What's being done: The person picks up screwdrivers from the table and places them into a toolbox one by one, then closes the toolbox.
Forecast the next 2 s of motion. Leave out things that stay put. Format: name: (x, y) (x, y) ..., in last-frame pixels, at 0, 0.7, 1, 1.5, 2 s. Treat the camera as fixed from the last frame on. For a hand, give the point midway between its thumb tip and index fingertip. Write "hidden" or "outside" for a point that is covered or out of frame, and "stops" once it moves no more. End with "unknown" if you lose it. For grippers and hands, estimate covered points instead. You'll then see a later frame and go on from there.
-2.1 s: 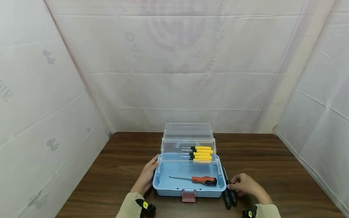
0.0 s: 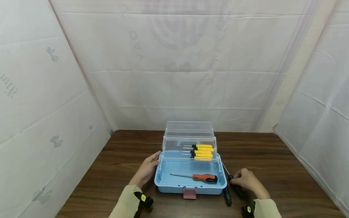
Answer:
black-handled screwdriver: (232, 179) (234, 172) (234, 167) (234, 160) hidden
right hand: (230, 183) (232, 176) (232, 170) (231, 163) unknown

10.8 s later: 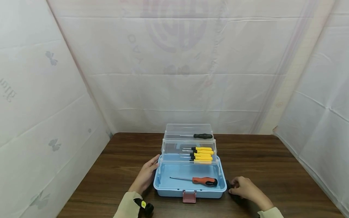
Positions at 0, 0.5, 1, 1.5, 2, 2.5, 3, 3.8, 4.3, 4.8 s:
black-handled screwdriver: (230, 187) (230, 185) (231, 182) (232, 176) (233, 172) (233, 168) (233, 164) (229, 153) (224, 147) hidden
right hand: (227, 190) (228, 190) (231, 187) (232, 182) (233, 178) (233, 174) (232, 169) (227, 158) (222, 151) unknown

